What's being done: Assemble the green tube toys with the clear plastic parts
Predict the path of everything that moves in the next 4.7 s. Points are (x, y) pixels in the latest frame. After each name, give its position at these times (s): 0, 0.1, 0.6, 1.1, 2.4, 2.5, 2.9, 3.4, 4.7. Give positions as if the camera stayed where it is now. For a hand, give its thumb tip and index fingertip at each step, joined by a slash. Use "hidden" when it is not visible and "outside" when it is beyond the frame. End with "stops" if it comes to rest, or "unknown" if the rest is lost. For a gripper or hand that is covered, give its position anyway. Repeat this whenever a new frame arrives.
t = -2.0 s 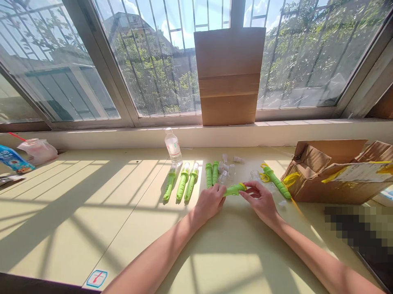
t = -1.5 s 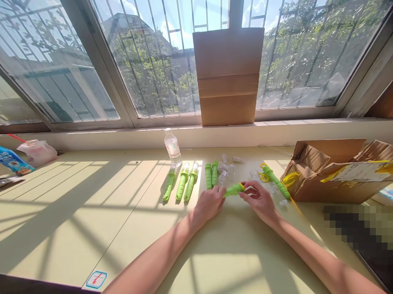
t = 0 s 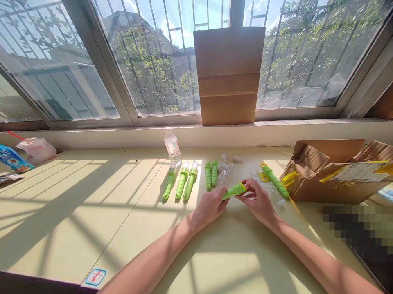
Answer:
left hand: (227, 199)/(226, 196) (228, 199)/(227, 197) (230, 198)/(228, 197) (237, 198)/(229, 199) (236, 194)/(232, 205) (235, 193)/(232, 205) (235, 193)/(232, 204) (236, 197)/(229, 197) (238, 201)/(231, 199)

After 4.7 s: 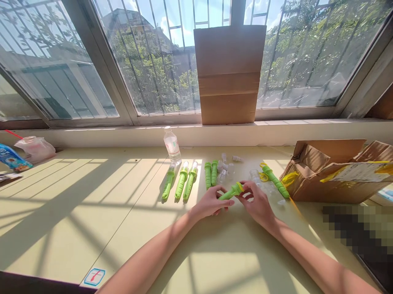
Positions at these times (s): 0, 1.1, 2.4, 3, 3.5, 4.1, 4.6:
left hand: (237, 201)/(231, 198) (235, 197)/(230, 199) (234, 194)/(231, 207) (238, 201)/(227, 201) (238, 197)/(233, 207) (239, 201)/(228, 200) (237, 198)/(229, 201)

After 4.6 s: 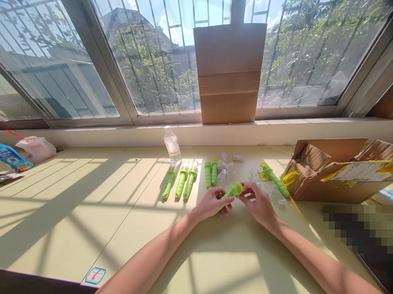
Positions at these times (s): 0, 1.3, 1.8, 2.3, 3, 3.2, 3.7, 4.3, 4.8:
left hand: (237, 198)/(230, 201) (239, 201)/(230, 200) (238, 196)/(235, 203) (237, 195)/(235, 204) (238, 198)/(233, 202) (237, 197)/(234, 204) (237, 194)/(236, 205) (237, 197)/(233, 202) (239, 199)/(231, 202)

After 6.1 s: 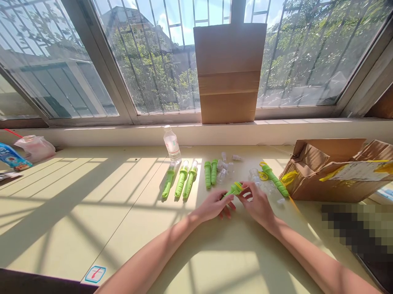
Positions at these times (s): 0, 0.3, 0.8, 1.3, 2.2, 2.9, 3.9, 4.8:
green ribbed tube toy: (229, 195) (229, 197) (230, 196) (234, 188) (235, 191) stops
left hand: (238, 195)/(236, 202) (237, 193)/(234, 204) (238, 199)/(233, 194) (225, 195)/(233, 192) (229, 201)/(233, 193) (231, 199)/(230, 192) (233, 194)/(229, 193) (232, 199)/(228, 197)
right hand: (238, 193)/(240, 189) (238, 194)/(241, 190) (238, 191)/(245, 192) (240, 188)/(248, 187) stops

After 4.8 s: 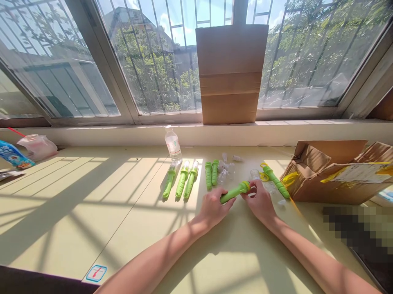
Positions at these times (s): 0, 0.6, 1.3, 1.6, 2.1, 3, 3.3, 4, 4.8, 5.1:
left hand: (233, 199)/(229, 197) (235, 197)/(226, 202) (232, 190)/(225, 197) (234, 190)/(226, 199) (234, 193)/(228, 195) (232, 198)/(230, 192) (233, 197)/(230, 193) (234, 194)/(229, 197) (227, 199)/(232, 196) (231, 200)/(232, 197)

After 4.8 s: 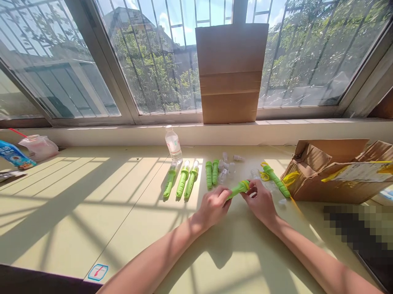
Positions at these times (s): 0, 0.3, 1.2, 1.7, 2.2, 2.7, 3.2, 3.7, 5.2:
left hand: (228, 199)/(233, 196) (231, 200)/(233, 197) (234, 196)/(230, 194) (235, 193)/(228, 195) (234, 202)/(230, 194) (233, 199)/(230, 198) (234, 196)/(230, 201) (236, 192)/(230, 199) (238, 194)/(229, 197)

